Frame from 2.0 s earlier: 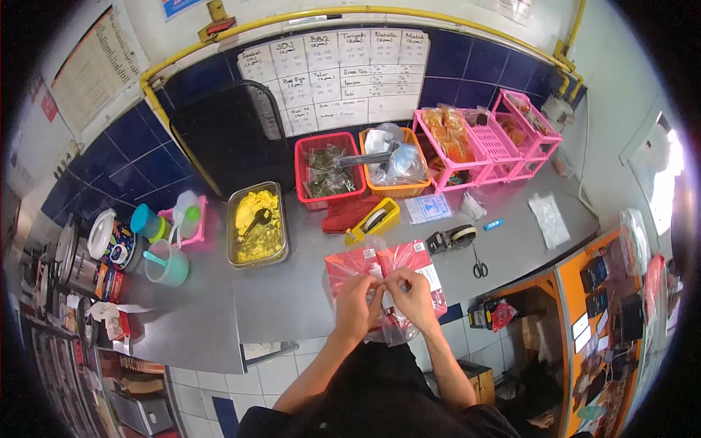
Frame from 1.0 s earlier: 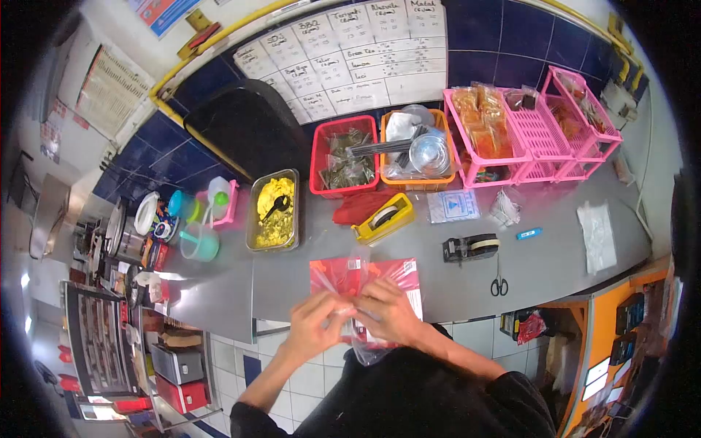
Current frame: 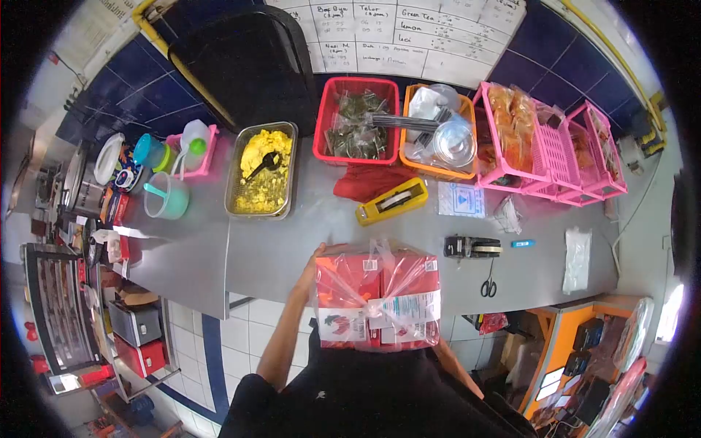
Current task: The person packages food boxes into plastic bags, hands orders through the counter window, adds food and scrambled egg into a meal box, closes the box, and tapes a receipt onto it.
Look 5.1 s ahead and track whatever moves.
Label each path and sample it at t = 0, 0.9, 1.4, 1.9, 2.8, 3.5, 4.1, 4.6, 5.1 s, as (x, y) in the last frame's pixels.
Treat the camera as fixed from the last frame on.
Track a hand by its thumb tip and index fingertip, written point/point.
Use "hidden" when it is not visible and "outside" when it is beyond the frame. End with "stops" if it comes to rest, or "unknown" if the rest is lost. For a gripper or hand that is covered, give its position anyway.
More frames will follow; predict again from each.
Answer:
bagged stack of red food boxes: (378, 298) (379, 293) (371, 299) (432, 358) outside hidden hidden hidden hidden
left hand: (323, 247)/(344, 252) (320, 235)/(345, 237) (298, 282)/(308, 280) (390, 278)/(404, 277) (585, 396)/(575, 413) unknown
right hand: (428, 290)/(406, 284) (449, 250)/(426, 249) (381, 309)/(375, 294) (410, 360)/(420, 351) unknown

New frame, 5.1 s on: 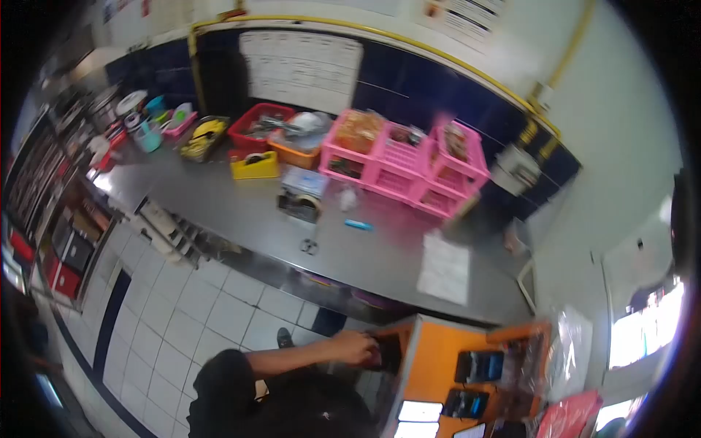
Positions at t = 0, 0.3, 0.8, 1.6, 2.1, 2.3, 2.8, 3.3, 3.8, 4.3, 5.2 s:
open meal box with fried chicken: (101, 153) (101, 153) (101, 153) (101, 153) (104, 152) (120, 163) (201, 176) (235, 174) (252, 180) (256, 184) (254, 191)
paper receipt: hidden hidden (75, 158) (81, 148) (92, 155) (92, 163) (117, 165) (160, 184) (221, 185) (235, 194) (234, 204)
left hand: (348, 343)/(351, 333) (214, 280)/(215, 275) (152, 286)/(151, 287) (96, 169)/(92, 169) (99, 178)/(99, 180) (101, 189)/(101, 192) (137, 195)/(139, 197) (179, 221)/(182, 224) (234, 189)/(238, 182) stops
right hand: (543, 425)/(548, 424) (307, 271)/(310, 266) (151, 231)/(154, 229) (105, 159)/(109, 164) (109, 162)/(113, 162) (128, 174)/(130, 176) (190, 193)/(193, 203) (185, 220)/(189, 222) (239, 216)/(246, 213) stops

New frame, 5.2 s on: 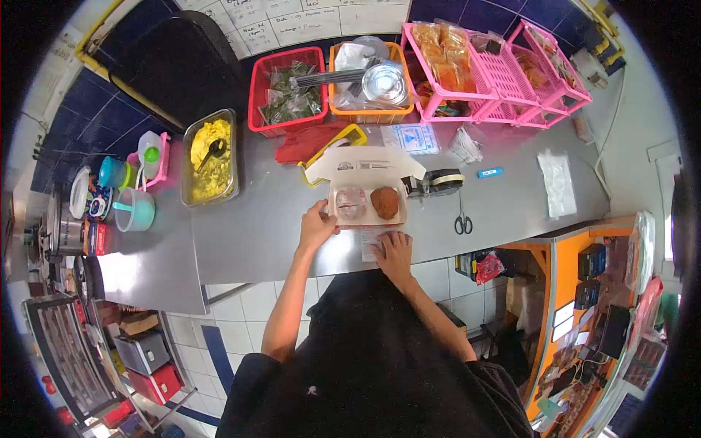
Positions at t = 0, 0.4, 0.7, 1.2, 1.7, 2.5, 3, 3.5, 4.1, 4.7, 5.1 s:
brown sauce packet: hidden hidden hidden hidden hidden hidden (386, 270) (387, 263) (382, 203) (382, 203) hidden
left hand: (334, 217)/(331, 202) (359, 254)/(357, 244) (364, 253)/(363, 243) (367, 252)/(368, 236) (339, 262)/(339, 252) (377, 327)/(378, 326) (374, 278)/(373, 273) (378, 254)/(375, 253) (367, 246)/(363, 243) (450, 272)/(453, 264) unknown
right hand: (374, 247)/(380, 237) (378, 252)/(384, 244) (375, 258)/(384, 243) (376, 256)/(380, 236) (535, 157)/(533, 167) (571, 58)/(577, 54) (392, 268)/(397, 254) (400, 267)/(404, 251) (447, 256)/(447, 252) (454, 294)/(451, 296) unknown

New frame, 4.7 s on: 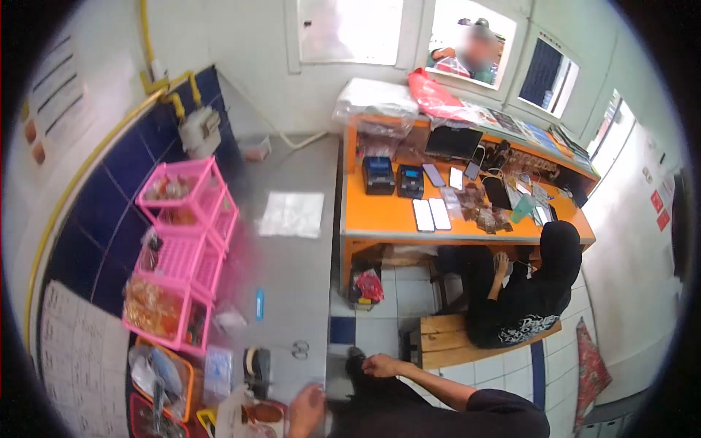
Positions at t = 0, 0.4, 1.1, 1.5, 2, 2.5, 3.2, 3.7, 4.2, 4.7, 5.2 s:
clear plastic bag: hidden hidden (380, 99) (375, 96) (374, 111) (345, 183) (357, 196) (426, 213) (441, 222) (429, 222) (423, 231)

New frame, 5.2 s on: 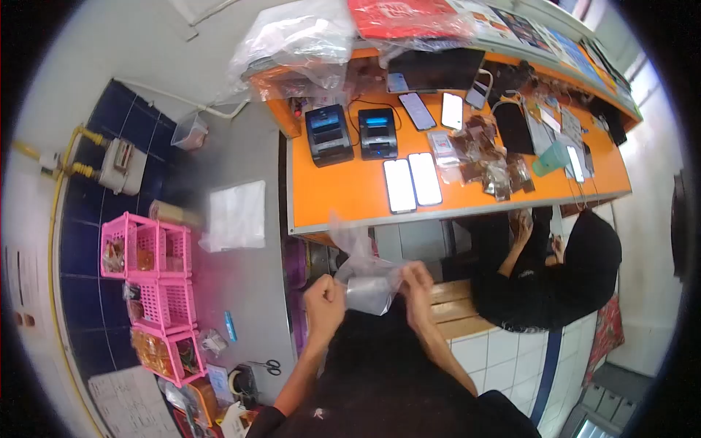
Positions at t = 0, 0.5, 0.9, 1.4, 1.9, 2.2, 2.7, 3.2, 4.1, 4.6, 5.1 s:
clear plastic bag: (366, 274) (363, 320) (354, 360) (375, 357) (366, 367) (384, 408) (535, 140) outside outside (460, 2) outside
left hand: (340, 282)/(330, 297) (305, 331)/(303, 343) (314, 370)/(313, 369) (359, 382)/(354, 376) (348, 384)/(345, 375) (332, 381)/(336, 375) (551, 106)/(533, 99) outside outside outside outside
right hand: (398, 271)/(397, 274) (431, 296)/(433, 286) (389, 334)/(385, 329) (402, 362)/(406, 357) (390, 370)/(391, 355) (421, 383)/(414, 374) (585, 10)/(580, 11) outside outside outside outside

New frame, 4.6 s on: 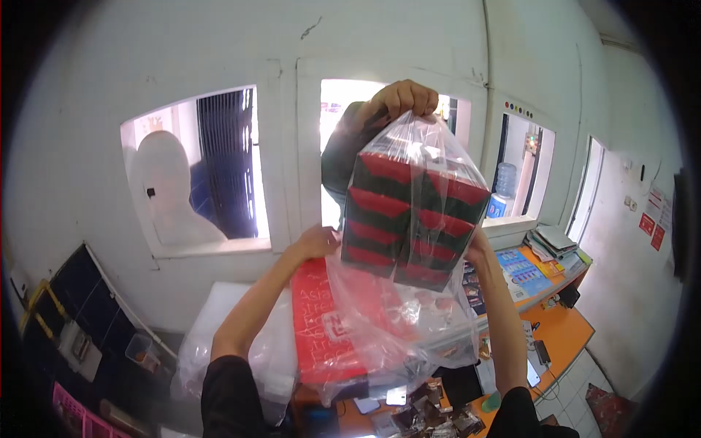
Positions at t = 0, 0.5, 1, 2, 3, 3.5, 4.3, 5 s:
bagged stack of red food boxes: (412, 217) (412, 217) (412, 217) (412, 217) (412, 217) (412, 217) (412, 217) (466, 241)
clear plastic bag: (403, 312) (414, 314) (406, 318) (385, 302) (422, 265) (418, 261) (424, 218) (438, 242)
left hand: (337, 244)/(333, 245) (351, 247)/(353, 237) (328, 245)/(335, 241) (326, 206)/(307, 220) (366, 135)/(353, 162) (378, 136)/(368, 158) (375, 66)/(362, 96) (432, 138)/(405, 159)
right hand: (458, 217)/(447, 214) (473, 213)/(461, 211) (472, 230)/(461, 229) (466, 205)/(453, 202) (505, 198)/(489, 188) (501, 218)/(492, 200) (486, 125)/(476, 116) (470, 164)/(470, 154)

